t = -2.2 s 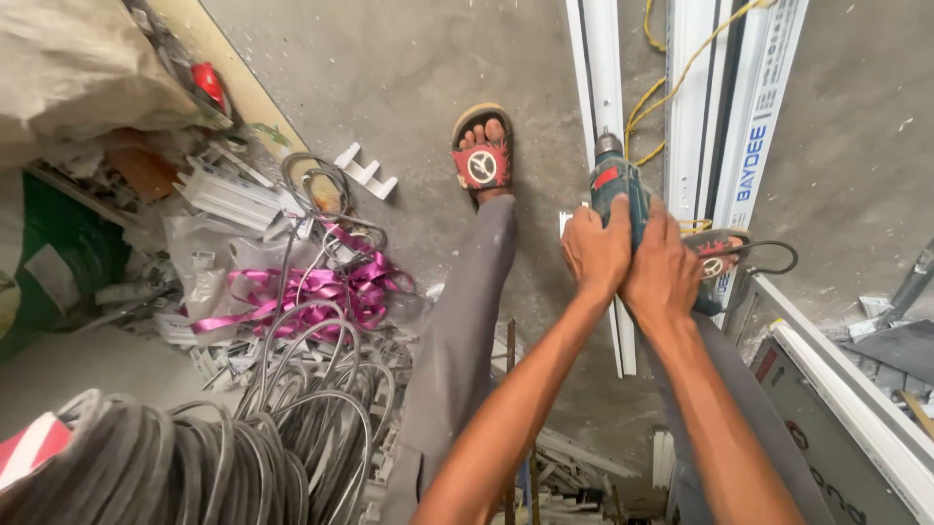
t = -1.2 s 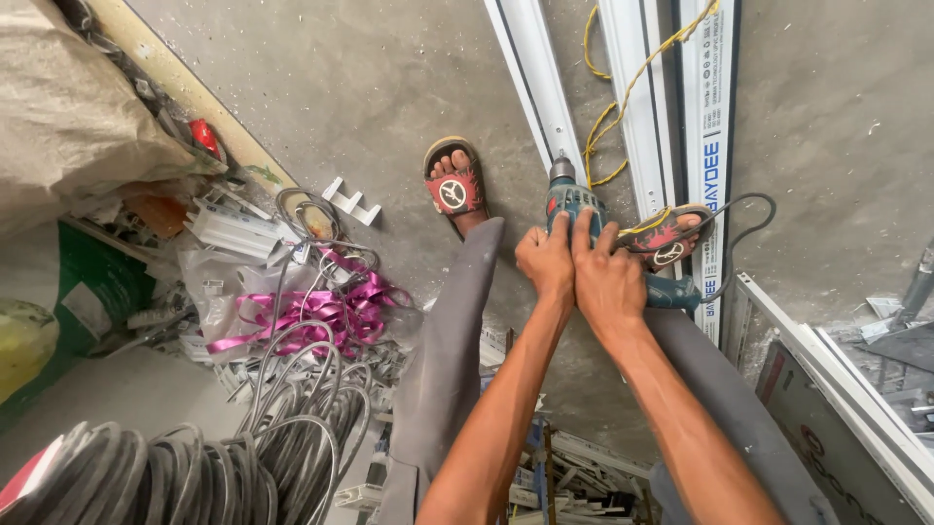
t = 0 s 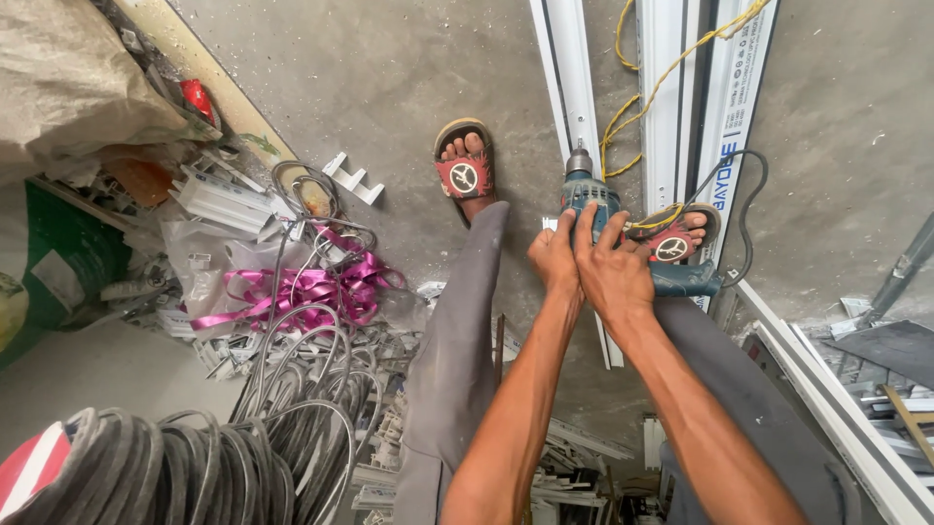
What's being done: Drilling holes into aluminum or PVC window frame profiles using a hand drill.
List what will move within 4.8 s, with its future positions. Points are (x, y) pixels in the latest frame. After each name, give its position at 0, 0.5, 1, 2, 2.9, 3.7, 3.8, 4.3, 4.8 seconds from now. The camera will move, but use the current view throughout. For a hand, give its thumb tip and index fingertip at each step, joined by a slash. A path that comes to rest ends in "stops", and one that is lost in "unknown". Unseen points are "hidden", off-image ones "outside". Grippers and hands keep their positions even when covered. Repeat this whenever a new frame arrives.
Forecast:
teal corded electric drill: (590, 204) (591, 205) (589, 204) (628, 212) (631, 367) (606, 368) (605, 365) (586, 353) (584, 323)
left hand: (569, 211)/(568, 241) (569, 212)/(568, 245) (566, 211)/(571, 237) (559, 226)/(580, 224) (565, 268)/(569, 264) (540, 247)/(549, 241) (539, 245)/(549, 242) (557, 231)/(558, 233) (565, 221)/(566, 225)
right hand: (601, 241)/(597, 204) (602, 243)/(599, 204) (600, 241)/(597, 202) (613, 256)/(654, 218) (620, 411)/(658, 362) (601, 416)/(637, 361) (600, 414)/(637, 359) (586, 402)/(619, 346) (582, 374)/(612, 314)

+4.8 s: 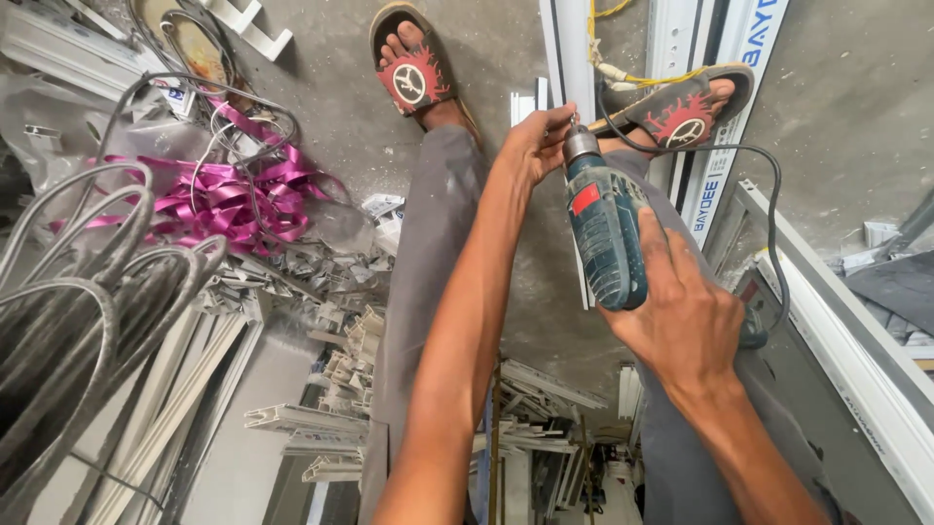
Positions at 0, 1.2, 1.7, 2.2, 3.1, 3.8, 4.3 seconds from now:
teal corded electric drill: (604, 226) (601, 151) (605, 152) (616, 145) stops
left hand: (573, 106)/(573, 114) (578, 71)/(593, 68) (552, 92)/(557, 112) (571, 153)/(581, 177) (578, 157)/(590, 183) (578, 163)/(593, 186) (581, 164)/(596, 188)
right hand: (597, 298)/(649, 208) (581, 213)/(640, 138) (590, 214)/(636, 133) (631, 190)/(645, 134) (629, 195)/(642, 136) stops

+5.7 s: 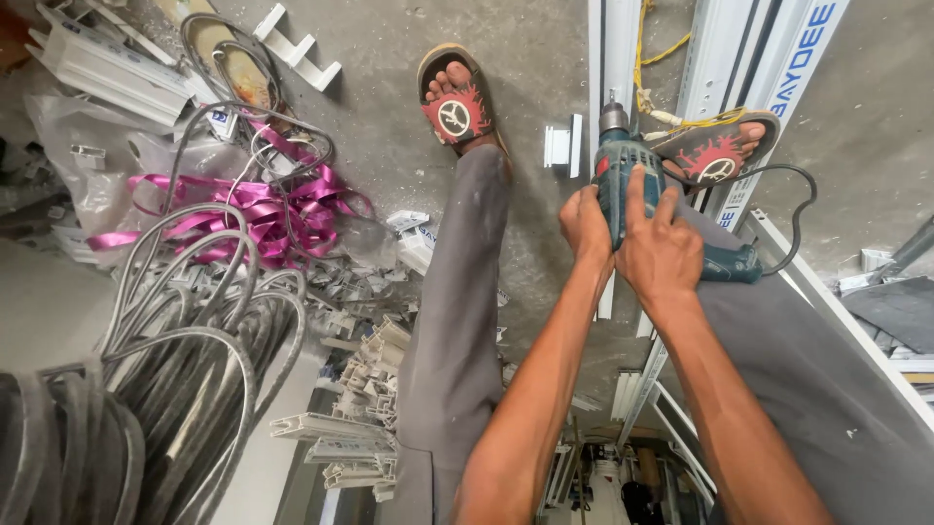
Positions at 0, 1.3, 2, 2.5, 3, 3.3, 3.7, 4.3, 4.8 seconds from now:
teal corded electric drill: (625, 178) (659, 283) (650, 287) (648, 237) (647, 183) (645, 165) (636, 155) (636, 145) (641, 144)
left hand: (589, 187)/(606, 200) (553, 113)/(571, 124) (577, 100)/(584, 118) (579, 80)/(590, 86) (580, 72)/(594, 61) (581, 67)/(598, 56) (573, 71)/(592, 55) (606, 165)/(592, 199) (599, 167)/(602, 199)
right hand: (634, 232)/(642, 168) (652, 341)/(703, 265) (641, 352)/(693, 272) (633, 299)/(692, 223) (628, 242)/(688, 169) (624, 221)/(686, 157) (604, 215)/(669, 143) (631, 197)/(648, 138) (642, 199)/(646, 140)

